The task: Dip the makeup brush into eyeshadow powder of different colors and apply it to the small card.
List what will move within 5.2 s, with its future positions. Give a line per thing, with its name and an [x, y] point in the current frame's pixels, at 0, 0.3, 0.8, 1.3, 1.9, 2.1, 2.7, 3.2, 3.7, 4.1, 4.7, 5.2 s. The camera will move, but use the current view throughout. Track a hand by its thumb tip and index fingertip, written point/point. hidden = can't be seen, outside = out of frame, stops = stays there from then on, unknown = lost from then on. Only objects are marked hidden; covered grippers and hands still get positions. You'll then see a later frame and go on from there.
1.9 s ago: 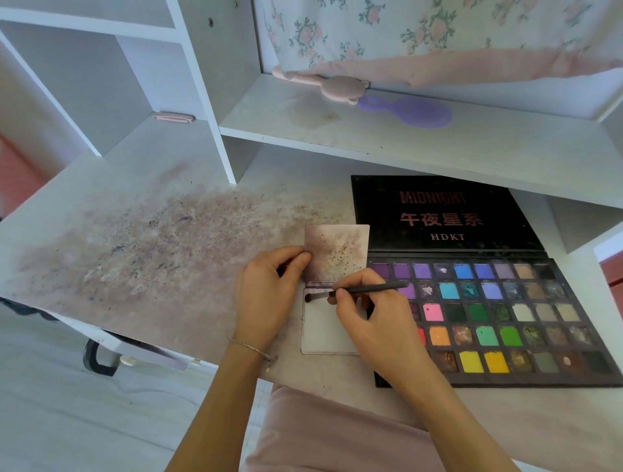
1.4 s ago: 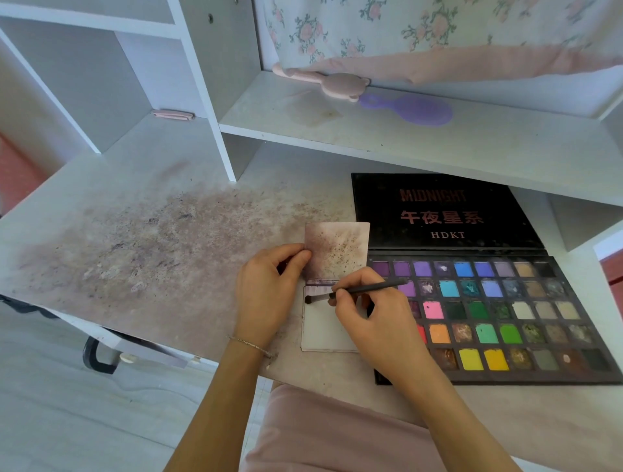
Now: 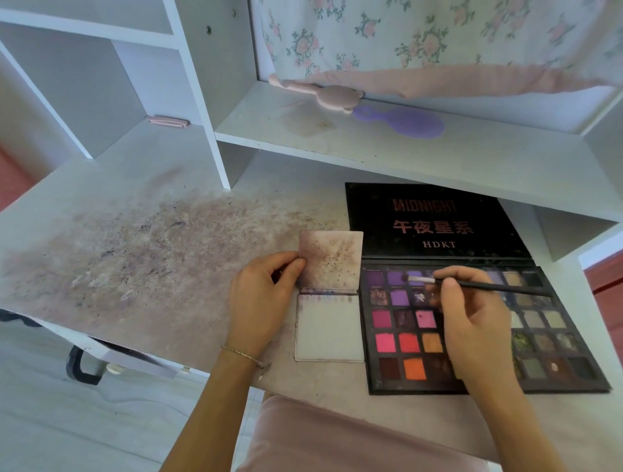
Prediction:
black makeup brush: [477, 285] [461, 295] [456, 293] [400, 297] [363, 296] [357, 297] [355, 297] [355, 299] [356, 300] [398, 292] [511, 300] [482, 300]
right hand: [440, 275]/[434, 277] [426, 289]/[417, 293] [425, 294]/[416, 299] [368, 293]/[365, 295] [333, 298]/[332, 298] [332, 300]/[331, 300] [332, 300]/[331, 302] [331, 302]/[330, 304] [332, 302]/[330, 303] [367, 288]/[360, 276] [467, 289]/[460, 288] [445, 294]/[441, 301]

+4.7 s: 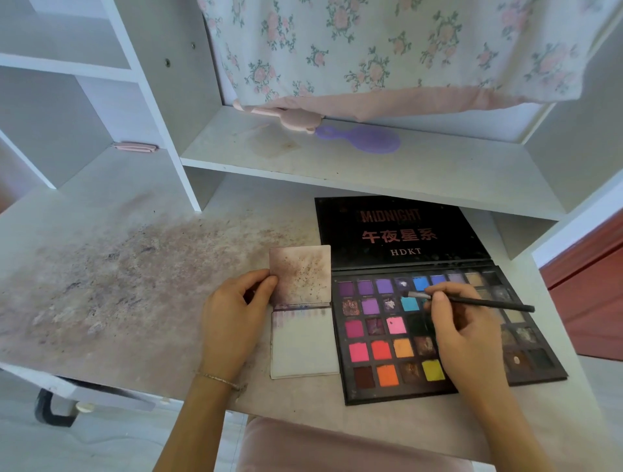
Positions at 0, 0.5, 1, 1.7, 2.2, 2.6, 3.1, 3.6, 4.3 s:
black makeup brush: [469, 301] [444, 303] [445, 302] [331, 311] [328, 317] [327, 317] [327, 314] [341, 309] [473, 315]
right hand: [431, 293]/[423, 293] [412, 299]/[406, 307] [413, 299]/[408, 307] [304, 313]/[304, 318] [301, 321]/[301, 323] [301, 319]/[301, 325] [301, 316]/[302, 322] [313, 309]/[309, 310] [438, 295]/[433, 292]

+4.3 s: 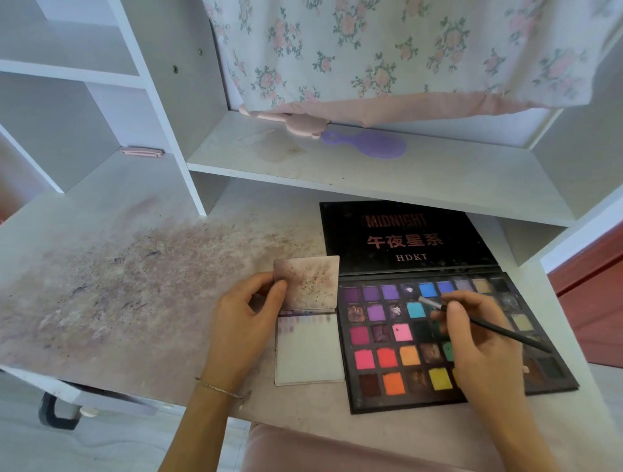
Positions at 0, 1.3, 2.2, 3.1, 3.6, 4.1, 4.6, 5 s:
black makeup brush: [482, 323] [414, 325] [345, 328] [344, 326] [353, 322] [420, 322] [508, 304] [487, 305]
left hand: [281, 282]/[292, 282] [280, 281]/[292, 280] [280, 280]/[294, 280] [282, 280]/[294, 281] [281, 280]/[293, 276] [281, 281]/[292, 277] [278, 281]/[285, 271] [280, 281]/[287, 270]
right hand: [445, 302]/[441, 299] [378, 313]/[376, 321] [316, 325]/[317, 332] [315, 322]/[317, 331] [325, 315]/[321, 318] [383, 309]/[375, 301] [467, 297]/[461, 300] [452, 302]/[447, 302]

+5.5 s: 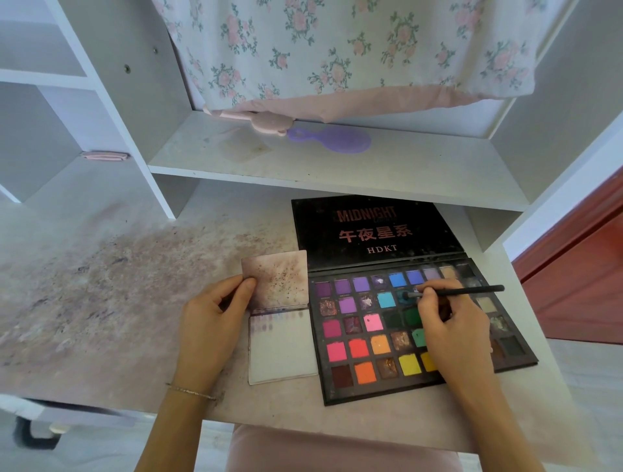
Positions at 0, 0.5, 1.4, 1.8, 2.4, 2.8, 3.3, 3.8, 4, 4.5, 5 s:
black makeup brush: [454, 291] [394, 302] [319, 324] [319, 323] [318, 323] [328, 317] [442, 301] [473, 313] [466, 312] [472, 312] [447, 311]
right hand: [422, 290]/[416, 292] [357, 300]/[352, 307] [290, 323]/[286, 329] [290, 322]/[288, 325] [290, 323]/[288, 329] [298, 316]/[294, 320] [406, 288]/[392, 287] [439, 299]/[436, 291] [436, 301]/[432, 295] [439, 299]/[434, 294] [409, 300]/[406, 298]

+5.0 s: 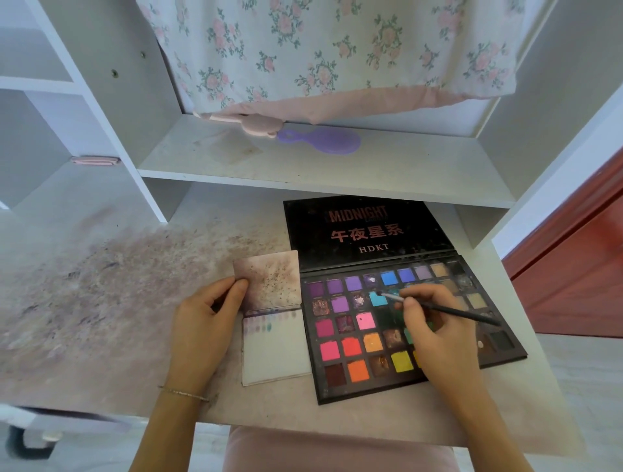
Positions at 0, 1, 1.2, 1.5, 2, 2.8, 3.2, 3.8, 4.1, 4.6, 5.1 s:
black makeup brush: [437, 308] [321, 313] [319, 316] [319, 315] [318, 312] [369, 295] [458, 297] [481, 291] [480, 292] [483, 292] [357, 307]
right hand: [400, 298]/[397, 296] [296, 315]/[294, 318] [296, 318]/[293, 322] [295, 317]/[292, 320] [295, 315]/[293, 319] [340, 290]/[326, 287] [425, 284]/[416, 277] [450, 286]/[443, 285] [449, 287]/[443, 285] [451, 285]/[446, 285] [323, 309]/[320, 314]

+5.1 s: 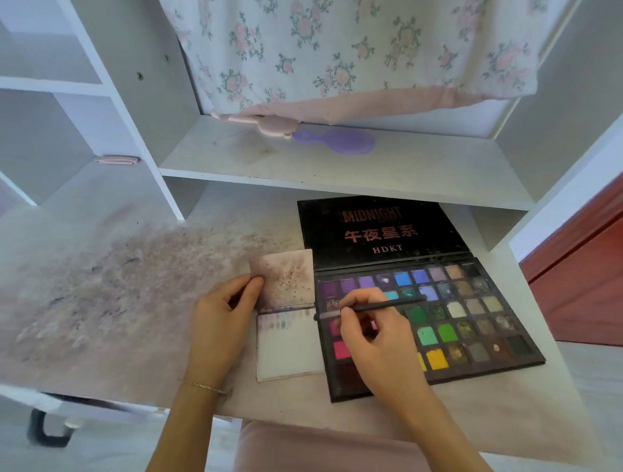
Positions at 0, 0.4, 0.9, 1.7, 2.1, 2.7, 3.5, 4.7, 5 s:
black makeup brush: [371, 307] [342, 309] [338, 311] [338, 311] [340, 309] [432, 305] [513, 306] [377, 313] [350, 315]
left hand: [258, 279]/[263, 268] [258, 279]/[269, 272] [257, 279]/[267, 272] [258, 280]/[265, 269] [258, 279]/[268, 275] [260, 276]/[271, 276] [261, 274]/[269, 275] [260, 275]/[267, 276] [259, 274]/[266, 281]
right hand: [337, 308]/[335, 312] [316, 309]/[310, 312] [313, 311]/[310, 316] [314, 313]/[309, 317] [316, 309]/[310, 313] [403, 294]/[390, 288] [483, 295]/[478, 288] [344, 309]/[336, 308] [323, 317]/[320, 317]

